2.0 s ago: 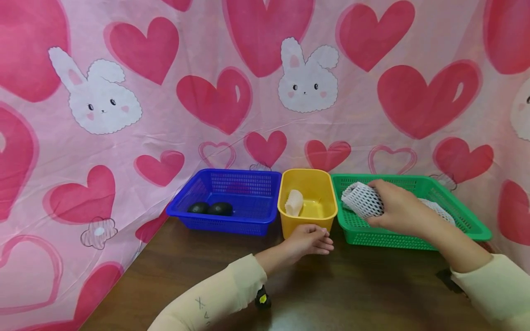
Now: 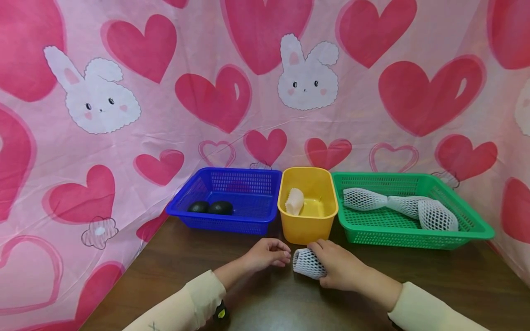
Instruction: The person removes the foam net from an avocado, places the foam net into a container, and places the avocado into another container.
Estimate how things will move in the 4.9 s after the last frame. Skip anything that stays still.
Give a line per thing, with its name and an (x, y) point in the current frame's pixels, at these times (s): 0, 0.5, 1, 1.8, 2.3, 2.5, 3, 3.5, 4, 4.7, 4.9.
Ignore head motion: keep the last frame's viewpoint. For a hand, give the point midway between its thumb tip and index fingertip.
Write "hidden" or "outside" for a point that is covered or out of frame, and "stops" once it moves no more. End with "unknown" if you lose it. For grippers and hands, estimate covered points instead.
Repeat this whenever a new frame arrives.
left hand: (290, 257) (292, 261) (293, 261) (296, 259) (303, 256) (306, 256) (307, 262) (305, 264) (299, 259) stops
right hand: (313, 267) (312, 267) (324, 264) (328, 266) unknown

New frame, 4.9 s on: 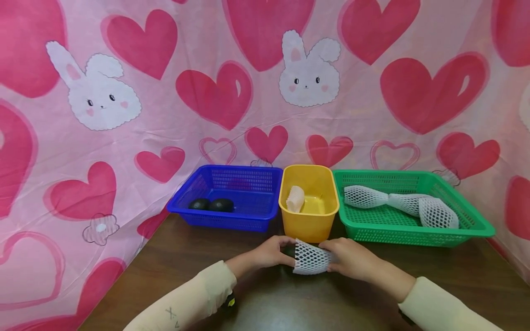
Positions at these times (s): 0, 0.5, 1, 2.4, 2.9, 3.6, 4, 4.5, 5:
dark green avocado: (306, 258) (301, 257) (293, 253) (283, 247) stops
white foam net: (313, 258) (312, 259) (319, 256) (323, 192) (316, 175) (313, 180) (311, 184) (313, 189) (310, 192)
left hand: (298, 257) (298, 258) (294, 253) (280, 247) stops
right hand: (324, 264) (324, 266) (333, 262) (335, 200) (324, 183) (316, 186) (314, 191) (314, 197) (310, 203)

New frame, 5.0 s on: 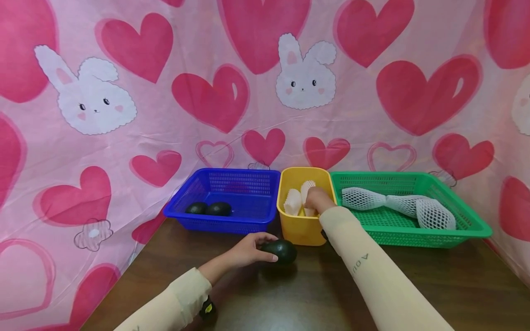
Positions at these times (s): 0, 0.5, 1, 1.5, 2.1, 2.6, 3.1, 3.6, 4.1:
dark green avocado: (280, 252) (279, 252) (278, 252) (277, 249) (267, 238) (256, 220) (243, 201) (235, 193) (236, 196)
left hand: (278, 252) (277, 252) (276, 252) (274, 250) (265, 237) (252, 219) (238, 202) (233, 192) (234, 196)
right hand: (308, 206) (311, 204) (313, 205) (317, 199) (315, 186) (305, 183) (283, 196) (268, 223) (264, 231)

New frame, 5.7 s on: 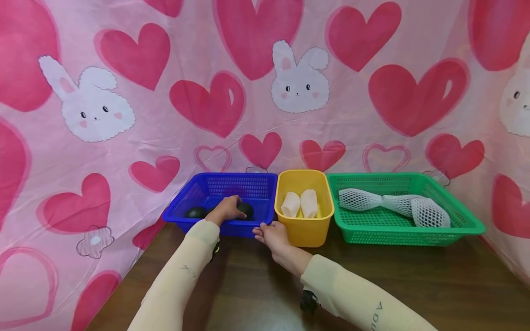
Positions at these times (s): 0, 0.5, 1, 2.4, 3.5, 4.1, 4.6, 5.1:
left hand: (242, 211) (241, 209) (239, 210) (232, 202) (258, 194) (302, 216) (332, 236) (341, 240)
right hand: (261, 226) (261, 226) (261, 226) (263, 230) (320, 197) (357, 183) (389, 182) (411, 184)

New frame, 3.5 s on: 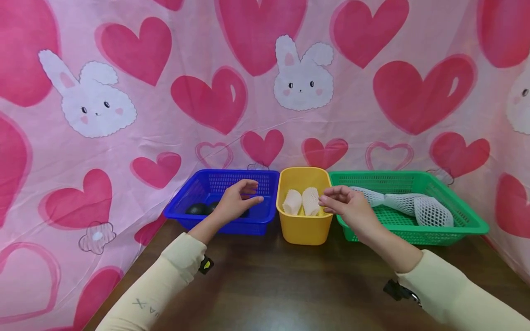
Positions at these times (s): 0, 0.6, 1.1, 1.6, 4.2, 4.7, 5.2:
white foam net: (433, 212) (433, 212) (433, 212) (433, 212) hidden hidden (430, 191)
dark green avocado: (435, 215) (435, 215) (435, 215) (435, 215) hidden hidden (434, 193)
left hand: (260, 192) (305, 215) (334, 236) (344, 239) (352, 229) stops
right hand: (323, 196) (360, 183) (392, 181) (415, 183) unknown

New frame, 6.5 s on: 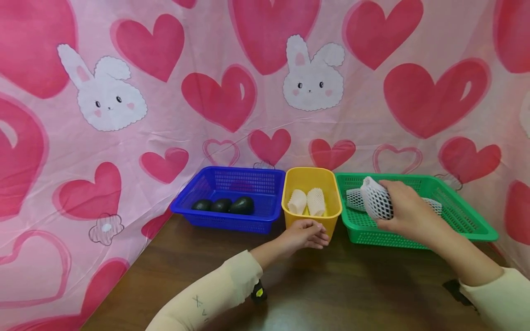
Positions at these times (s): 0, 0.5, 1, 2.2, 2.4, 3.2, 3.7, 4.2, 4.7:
white foam net: (377, 200) (354, 218) (334, 236) (307, 261) (306, 261) (307, 259) (311, 258) stops
dark green avocado: (380, 203) (357, 222) (338, 239) (312, 263) (311, 263) (311, 260) (313, 258) stops
left hand: (326, 231) (311, 232) (297, 233) (286, 245) (286, 247) (286, 254) (286, 258) (289, 254) (297, 249)
right hand: (380, 204) (355, 222) (336, 240) (312, 265) (310, 265) (311, 260) (324, 259) stops

